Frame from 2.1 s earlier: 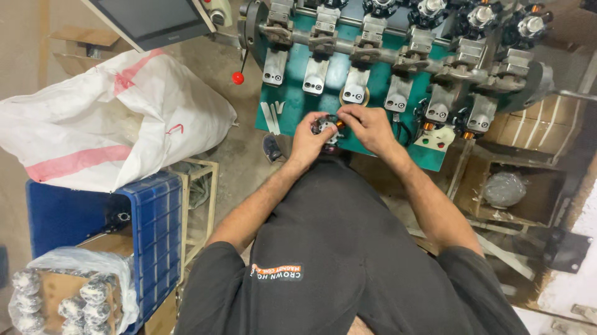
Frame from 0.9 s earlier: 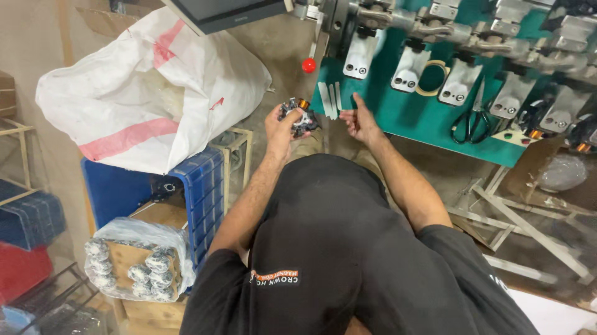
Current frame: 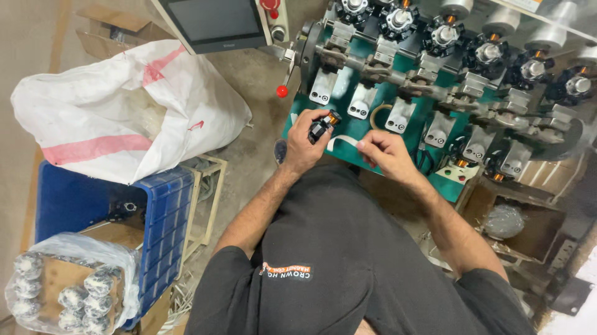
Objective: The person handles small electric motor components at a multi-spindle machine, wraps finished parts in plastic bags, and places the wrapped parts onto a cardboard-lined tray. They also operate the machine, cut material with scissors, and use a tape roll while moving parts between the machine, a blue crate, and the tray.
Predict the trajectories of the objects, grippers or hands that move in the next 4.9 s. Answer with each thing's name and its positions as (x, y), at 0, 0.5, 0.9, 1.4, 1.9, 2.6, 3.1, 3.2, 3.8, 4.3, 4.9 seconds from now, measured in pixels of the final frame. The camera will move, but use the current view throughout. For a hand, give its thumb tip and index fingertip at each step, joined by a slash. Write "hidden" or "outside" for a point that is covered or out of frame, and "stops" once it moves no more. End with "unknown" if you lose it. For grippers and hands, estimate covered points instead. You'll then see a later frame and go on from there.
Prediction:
black stator with copper coil: (322, 127) (347, 143) (357, 151) (348, 149) (353, 159) (333, 165) (350, 133) stops
black stator with copper coil: (459, 153) (459, 153) (459, 153) (459, 153) (459, 153) (459, 153) (459, 153) (459, 153) (427, 166) (361, 142) (343, 143)
white tape strip: (342, 139) (362, 143) (378, 120) (360, 142) (365, 154) hidden hidden hidden hidden hidden hidden
left hand: (331, 130)/(326, 112) (353, 147)/(357, 128) (357, 158)/(363, 141) (356, 153)/(354, 136) (353, 154)/(366, 146) (338, 166)/(357, 151) (368, 132)/(364, 124) (407, 146)/(406, 144) (442, 150)/(432, 150) (367, 141)/(364, 137) (330, 124)/(348, 132)
right hand: (363, 143)/(365, 151) (372, 150)/(377, 159) (383, 128)/(381, 140) (373, 157)/(375, 163) (377, 159)/(379, 160) (342, 166)/(346, 156) (381, 146)/(372, 150) (441, 166)/(416, 171) (443, 147)/(417, 158) (383, 160)/(382, 158) (355, 135)/(357, 132)

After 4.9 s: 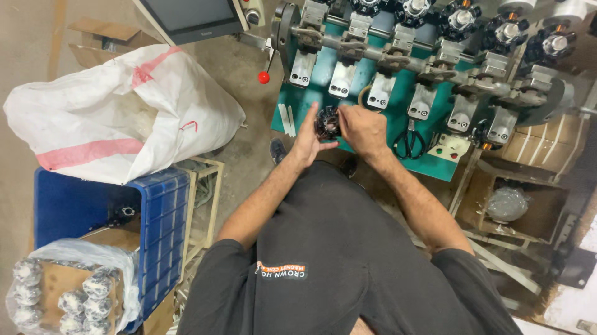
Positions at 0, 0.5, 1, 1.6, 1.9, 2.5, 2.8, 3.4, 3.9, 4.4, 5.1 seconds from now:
black stator with copper coil: (327, 124) (296, 117) (268, 144) (308, 137) (320, 123) (336, 124) (343, 118) stops
black stator with copper coil: (482, 135) (482, 135) (482, 135) (482, 135) (482, 135) (482, 135) (482, 135) (488, 148) (422, 171) (378, 150) (346, 126)
white tape strip: (291, 120) (292, 121) (292, 121) (317, 129) (330, 123) hidden hidden hidden hidden hidden hidden
left hand: (314, 107)/(333, 114) (299, 113)/(299, 111) (273, 140)/(272, 136) (305, 133)/(315, 124) (328, 133)/(332, 106) (331, 108)/(334, 109) (333, 118)/(335, 122) (498, 106)/(492, 108) (416, 177)/(432, 164) (378, 132)/(382, 142) (339, 107)/(353, 119)
right hand: (338, 114)/(339, 110) (314, 141)/(314, 143) (292, 125)/(293, 129) (327, 130)/(330, 133) (336, 130)/(340, 117) (345, 122)/(343, 122) (373, 136)/(369, 133) (537, 139)/(503, 135) (420, 149)/(419, 168) (385, 133)/(382, 129) (365, 136)/(362, 128)

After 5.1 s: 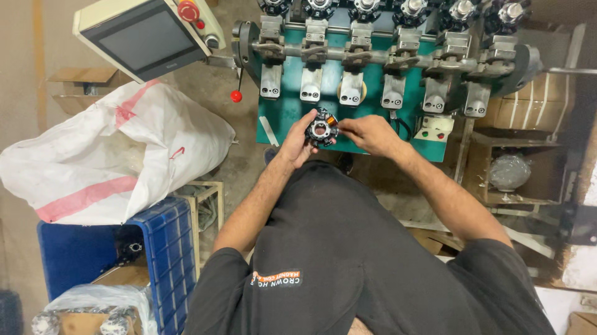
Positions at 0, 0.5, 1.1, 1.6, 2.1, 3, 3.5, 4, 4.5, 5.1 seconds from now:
black stator with copper coil: (322, 129) (299, 121) (247, 156) (286, 135) (348, 116) (335, 141) (329, 139) (325, 141) (317, 130) (146, 116)
white tape strip: (269, 131) (269, 131) (268, 132) (298, 129) (349, 111) (344, 136) (340, 132) (337, 130) (329, 124) hidden
left hand: (312, 111)/(329, 120) (304, 120)/(303, 110) (254, 159)/(248, 146) (285, 130)/(292, 119) (344, 124)/(348, 100) (338, 140)/(340, 133) (334, 136)/(336, 129) (331, 136)/(332, 128) (323, 129)/(317, 100) (140, 106)/(98, 114)
right hand: (343, 134)/(340, 127) (309, 148)/(309, 146) (270, 131)/(270, 134) (310, 131)/(312, 134) (356, 128)/(363, 115) (436, 101)/(430, 114) (442, 114)/(440, 129) (441, 116)/(443, 128) (439, 116)/(440, 129) (416, 121)/(433, 123)

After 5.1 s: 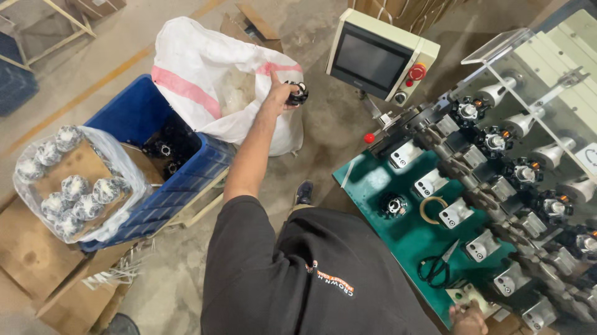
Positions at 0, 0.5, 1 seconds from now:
right hand: (459, 284)/(469, 299) (446, 288)/(481, 296) (449, 293)/(480, 288)

